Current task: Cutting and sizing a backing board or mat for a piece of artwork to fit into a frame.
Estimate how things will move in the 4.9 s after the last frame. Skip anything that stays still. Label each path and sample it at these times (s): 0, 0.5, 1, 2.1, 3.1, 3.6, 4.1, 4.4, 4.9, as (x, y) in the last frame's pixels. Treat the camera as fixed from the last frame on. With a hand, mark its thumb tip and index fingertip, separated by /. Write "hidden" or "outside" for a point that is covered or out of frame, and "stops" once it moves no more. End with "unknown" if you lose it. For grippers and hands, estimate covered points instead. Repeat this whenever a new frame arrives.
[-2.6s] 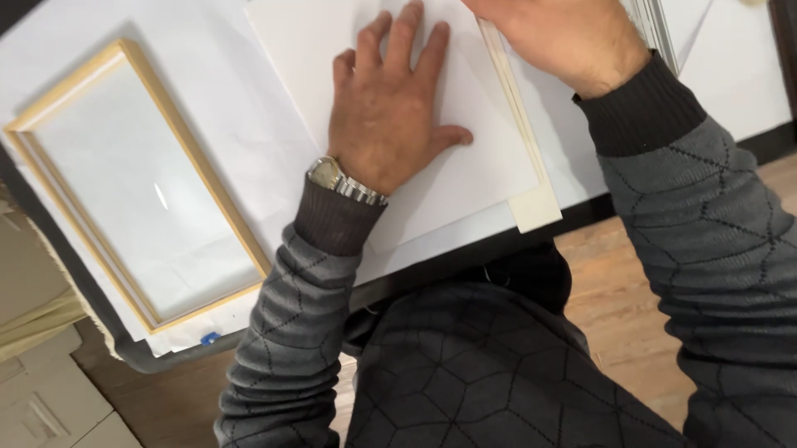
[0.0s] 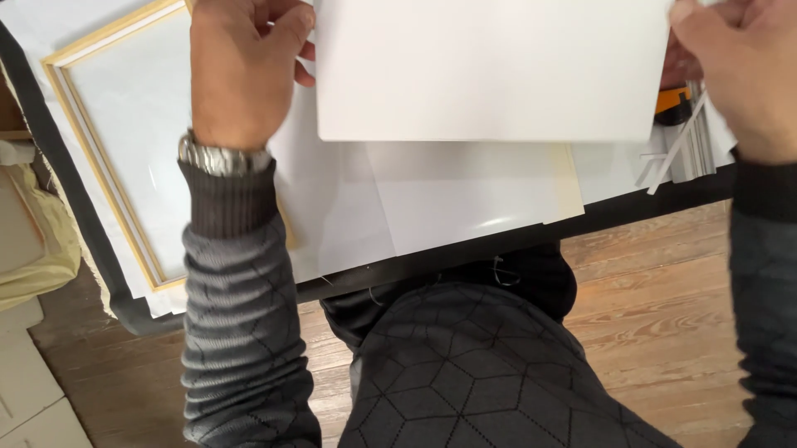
white board with yellow artwork on its front: (492, 44) (461, 89) (447, 86) (461, 84) (457, 95) (461, 95) (460, 90) stops
left hand: (302, 12)/(310, 9) (475, 268)/(465, 237) (461, 261)/(440, 220) (420, 216)/(378, 132) (353, 21)/(327, 7) unknown

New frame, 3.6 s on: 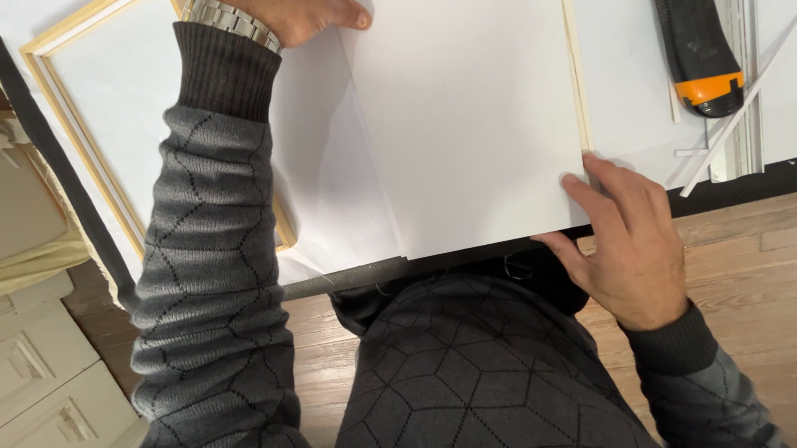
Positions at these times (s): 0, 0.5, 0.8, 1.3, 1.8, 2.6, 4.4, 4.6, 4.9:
white board with yellow artwork on its front: (463, 97) (462, 92) (459, 93) (455, 92) (455, 94) (451, 97) (449, 102) (450, 99) (443, 98)
orange and black utility knife: (695, 37) (695, 37) (695, 37) (695, 37) (695, 37) outside hidden hidden outside
right hand: (545, 237)/(571, 178) (539, 230)/(566, 175) (546, 234)/(573, 177) (551, 233)/(578, 180) (550, 237)/(575, 185) (682, 41)/outside unknown

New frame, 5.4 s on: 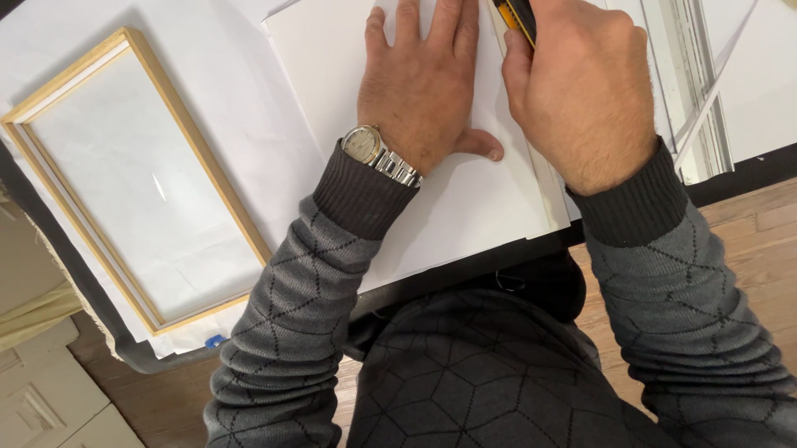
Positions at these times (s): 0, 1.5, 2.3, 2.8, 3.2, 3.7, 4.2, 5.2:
orange and black utility knife: (518, 15) (589, 225) (606, 295) (625, 298) (606, 138) (541, 18) (523, 14) (522, 16)
left hand: (494, 160)/outside (490, 134)/(441, 62) (490, 129)/(439, 64) (490, 124)/(437, 61) unknown
right hand: (515, 35)/(524, 9) (586, 250)/(602, 206) (604, 320)/(620, 281) (619, 330)/(645, 289) (601, 169)/(632, 121) (531, 24)/(547, 15) (518, 30)/(532, 8) (515, 30)/(531, 16)

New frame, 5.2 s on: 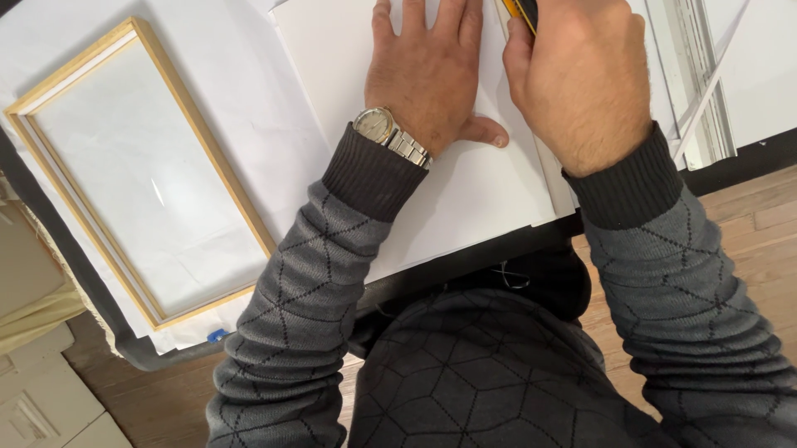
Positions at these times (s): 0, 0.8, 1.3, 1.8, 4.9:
orange and black utility knife: (523, 10) (564, 119) (601, 231) (611, 275) (597, 98)
right hand: (516, 23)/(531, 9) (562, 143)/(579, 98) (599, 256)/(613, 214) (609, 298)/(623, 257) (588, 153)/(631, 125)

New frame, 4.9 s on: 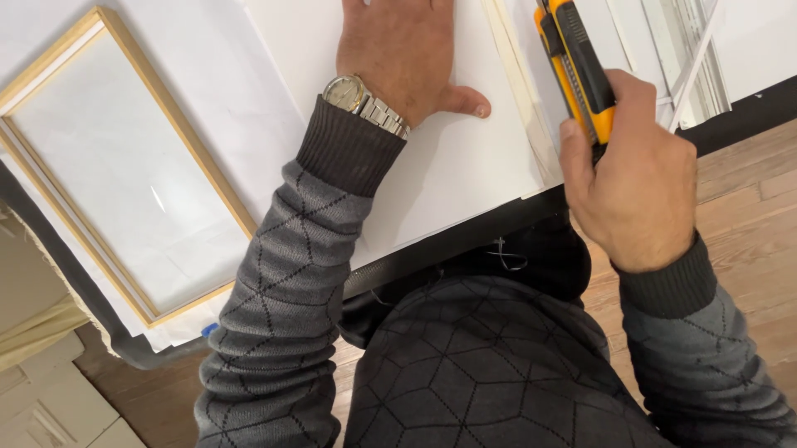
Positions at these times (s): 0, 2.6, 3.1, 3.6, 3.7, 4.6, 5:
white board with yellow artwork on its front: (398, 90) hidden (384, 112) (359, 107) (363, 106) (271, 144) (269, 141)
orange and black utility knife: (578, 65) (597, 56) stops
thin trimmed sliver of board: hidden (624, 279) (583, 307) (494, 367) (494, 367) hidden hidden
right hand: (572, 123)/(614, 90) (665, 315)/(667, 308) (543, 229)/(549, 212) (490, 115)/(505, 98) (496, 114)/(514, 97) (413, 156)/(407, 113) (409, 154)/(405, 114)

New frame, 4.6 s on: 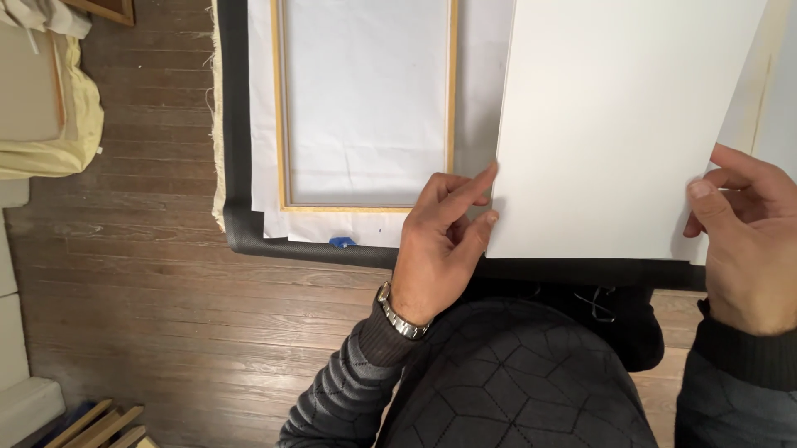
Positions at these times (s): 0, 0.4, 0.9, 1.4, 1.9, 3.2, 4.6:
white board with yellow artwork on its front: (616, 109) (616, 106) (463, 86) (461, 121) (483, 114) (628, 120) outside
left hand: (493, 217)/(495, 165) (487, 213)/(487, 161) (357, 225)/(337, 182) (354, 255)/(339, 216) (367, 250)/(351, 208) (467, 229)/(457, 187) (604, 150)/(642, 41)
right hand: (695, 189)/(712, 153) (692, 185)/(708, 153) (533, 206)/(557, 156) (540, 220)/(566, 176) (558, 224)/(586, 180) (689, 228)/(712, 199) outside

